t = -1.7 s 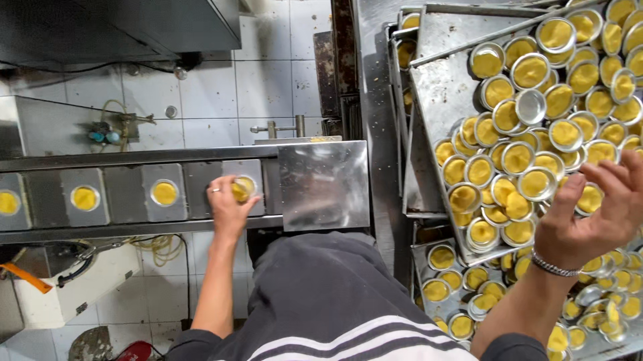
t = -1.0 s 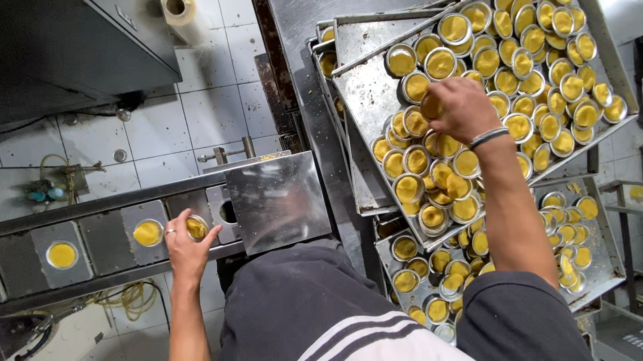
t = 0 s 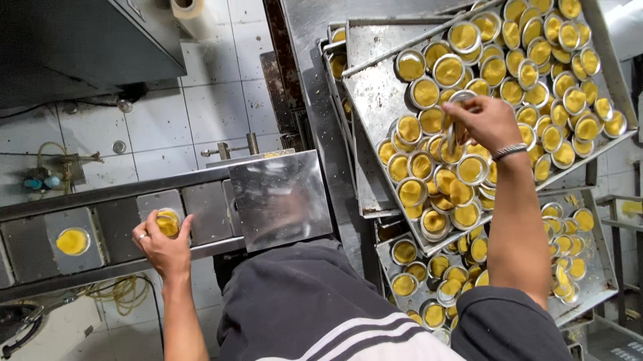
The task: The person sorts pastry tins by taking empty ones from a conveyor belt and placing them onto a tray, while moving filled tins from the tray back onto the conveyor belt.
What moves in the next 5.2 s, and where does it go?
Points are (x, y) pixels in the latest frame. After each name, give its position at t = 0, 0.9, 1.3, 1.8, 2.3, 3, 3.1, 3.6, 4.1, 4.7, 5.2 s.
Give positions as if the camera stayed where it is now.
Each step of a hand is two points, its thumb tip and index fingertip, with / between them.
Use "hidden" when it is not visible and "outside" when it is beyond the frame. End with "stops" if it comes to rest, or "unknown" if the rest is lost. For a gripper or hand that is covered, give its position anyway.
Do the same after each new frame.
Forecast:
small stack of filled pastry tins: (167, 223) (174, 217) (156, 219) (105, 234) (105, 234) hidden hidden hidden hidden hidden hidden
tall stack of filled pastry tins: (453, 135) (444, 135) (409, 128) (405, 124) (428, 105) (410, 136) (417, 137) (398, 107) (449, 65) (457, 35) (484, 43)
stack of filled pastry tins: hidden hidden hidden hidden hidden hidden hidden hidden (416, 65) (408, 105) (412, 123)
left hand: (190, 221)/(157, 216) (206, 217)/(182, 200) (169, 219)/(142, 209) (160, 233)/(130, 229) (149, 238)/(120, 237) (286, 180)/(271, 155) (323, 174)/(324, 153) (403, 152)/(412, 149) (406, 64)/(433, 47) (405, 129)/(422, 92) (412, 146)/(426, 113)
right hand: (443, 111)/(454, 121) (425, 158)/(441, 121) (408, 149)/(396, 113) (425, 128)/(387, 115) (422, 129)/(418, 93) (413, 173)/(391, 136) (414, 153)/(403, 113) (388, 127)/(399, 94) (440, 77)/(462, 43) (444, 65)/(459, 24) (471, 71)/(482, 33)

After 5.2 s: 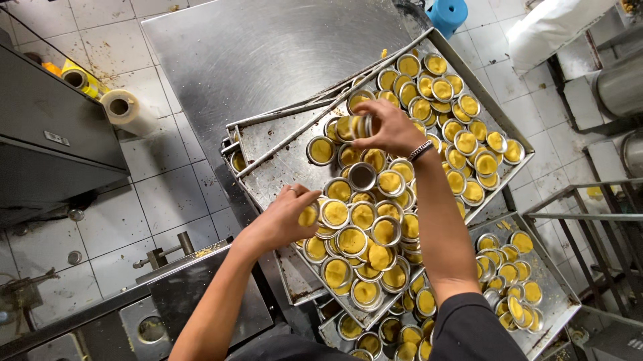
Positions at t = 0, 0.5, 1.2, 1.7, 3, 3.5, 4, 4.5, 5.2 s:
tall stack of filled pastry tins: (358, 126) (342, 127) (334, 129) (311, 157) (334, 177) (359, 167) (305, 238) outside outside
stack of filled pastry tins: (307, 215) (325, 212) (311, 207) (283, 190) (308, 231) (292, 222) (168, 324) outside outside
left hand: (310, 237)/(321, 200) (330, 233)/(343, 211) (318, 235)/(317, 196) (308, 210)/(296, 178) (319, 257)/(325, 239) (295, 251)/(296, 211) (187, 343)/(178, 300) outside outside
right hand: (353, 152)/(355, 117) (344, 152)/(335, 122) (339, 155)/(332, 122) (316, 179)/(308, 148) (311, 200)/(314, 170) (367, 141)/(327, 140) (312, 221)/(280, 217) outside outside

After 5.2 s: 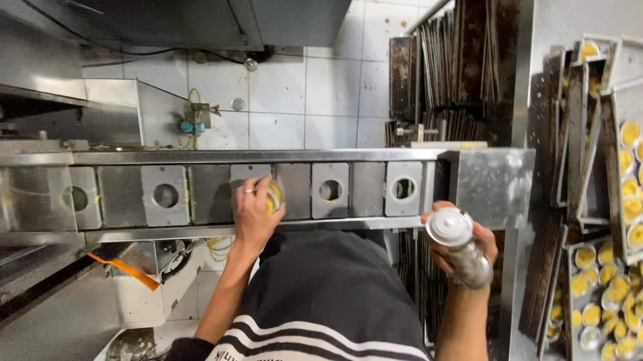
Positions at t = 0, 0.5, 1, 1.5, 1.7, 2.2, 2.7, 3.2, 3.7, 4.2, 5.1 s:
tall stack of filled pastry tins: (459, 246) (401, 232) (342, 190) (387, 191) (373, 191) (416, 190) (382, 191) (422, 190) (395, 189) (367, 192) (382, 192)
stack of filled pastry tins: (270, 196) (297, 192) (271, 202) (258, 200) (259, 199) (248, 205) (246, 205) (243, 204) (247, 202) (241, 205) (247, 203)
left hand: (280, 210)/(268, 182) (292, 213)/(298, 187) (278, 216)/(275, 187) (269, 214)/(264, 184) (272, 213)/(266, 182) (261, 219)/(253, 189) (261, 218)/(253, 188) (258, 218)/(250, 189) (258, 215)/(250, 189) (256, 214)/(246, 186) (262, 215)/(254, 187)
right hand: (481, 228)/(436, 212) (392, 224)/(387, 209) (336, 210)/(341, 183) (371, 197)/(391, 181) (359, 201)/(375, 183) (401, 189)/(422, 177) (368, 194)/(382, 180) (412, 179)/(434, 177) (382, 183)/(401, 182) (358, 189)/(369, 194) (362, 203)/(385, 190)

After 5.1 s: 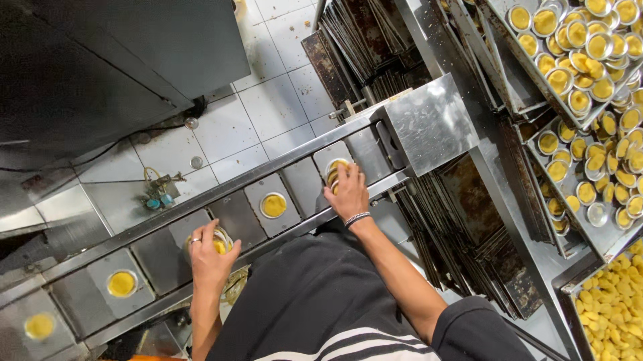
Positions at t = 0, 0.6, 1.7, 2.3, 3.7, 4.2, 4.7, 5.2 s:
tall stack of filled pastry tins: (338, 174) (371, 159) (378, 151) (363, 173) (360, 179) (285, 237) stops
stack of filled pastry tins: (218, 243) (213, 244) (213, 248) (285, 225) (300, 233) (314, 213) (304, 220) (301, 221)
filled round pastry tin: hidden hidden hidden hidden hidden hidden (364, 171) (334, 184)
left hand: (237, 247)/(218, 225) (232, 247)/(212, 225) (234, 250)/(213, 228) (298, 226)/(277, 206) (288, 219)/(285, 218) (295, 197)/(296, 209) (292, 207)/(287, 214) (294, 207)/(290, 213)
right hand: (326, 193)/(340, 172) (357, 167)/(372, 151) (360, 151)/(379, 132) (341, 192)/(338, 168) (334, 193)/(330, 168) (325, 209)/(321, 205) (347, 170)/(345, 158) (320, 199)/(316, 172)

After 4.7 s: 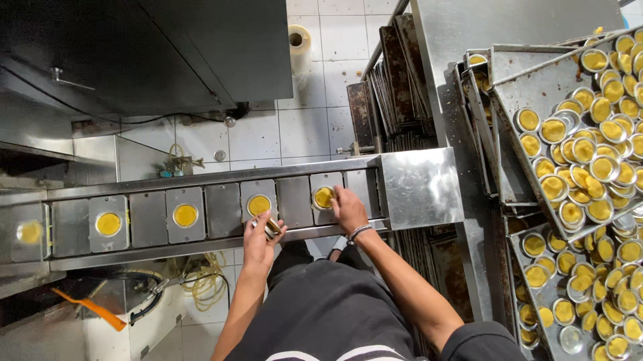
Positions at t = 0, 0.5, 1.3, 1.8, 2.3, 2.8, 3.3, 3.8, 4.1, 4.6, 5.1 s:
stack of filled pastry tins: (270, 228) (265, 226) (331, 199) (307, 207) (343, 194) (328, 194) (375, 179) (389, 173) (399, 169) (399, 169) hidden
filled round pastry tin: (323, 198) (297, 201) (267, 210) (267, 210) (267, 210) (267, 210) hidden hidden hidden hidden hidden
left hand: (269, 216)/(264, 221) (270, 216)/(266, 221) (337, 215)/(326, 195) (310, 215)/(288, 200) (352, 212)/(332, 190) (345, 211)/(325, 194) (359, 200)/(347, 179) (374, 172)/(346, 162) (427, 172)/(407, 157) (564, 165)/(576, 158) (554, 197)/(576, 172)
right hand: (330, 202)/(333, 191) (299, 220)/(303, 194) (388, 247)/(391, 241) (430, 255)/(431, 249) (422, 246)/(423, 238) (428, 238)/(429, 229) (552, 197)/(557, 187) (579, 176)/(597, 151) (596, 178)/(605, 161) (597, 176)/(620, 150) (600, 192)/(603, 175)

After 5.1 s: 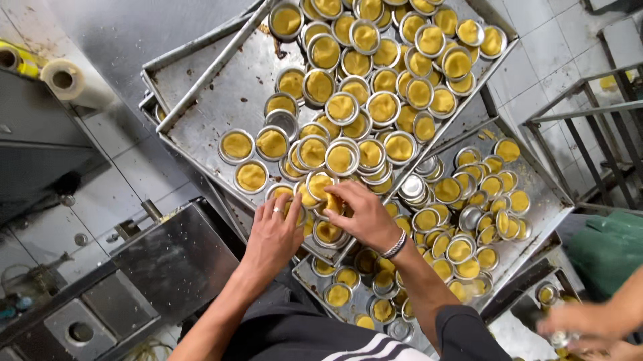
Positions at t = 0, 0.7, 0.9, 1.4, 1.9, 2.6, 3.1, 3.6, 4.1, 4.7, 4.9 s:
round silver pastry tin: (281, 124) (281, 124) (270, 121) (232, 127) (149, 173) (73, 296) (64, 345) outside outside outside hidden
round yellow pastry: (334, 204) (250, 145) (246, 144) (148, 183) (76, 205) (33, 321) (51, 354) outside outside outside hidden
small stack of filled pastry tins: hidden hidden hidden hidden hidden hidden hidden (306, 156) (307, 154) (294, 164) (281, 110)
filled round pastry tin: (236, 145) (236, 145) (236, 145) (236, 145) (236, 145) (236, 145) (236, 145) (236, 145) (236, 145) (237, 142) (223, 136)
left hand: (298, 230)/(300, 199) (268, 160)/(257, 137) (270, 153)/(253, 133) (217, 151)/(203, 143) (180, 168)/(146, 151) (120, 275)/(113, 272) (122, 309)/(88, 322) (106, 281)/(92, 270) (286, 226)/(286, 187) (257, 164)/(237, 128) (244, 159)/(225, 132)
right hand: (326, 218)/(326, 193) (294, 137)/(302, 130) (283, 124)/(288, 124) (259, 129)/(254, 123) (200, 156)/(193, 153) (187, 211)/(180, 202) (245, 231)/(235, 213) (314, 205)/(313, 161) (304, 179)/(295, 140) (307, 185)/(290, 160) (292, 136)/(274, 112)

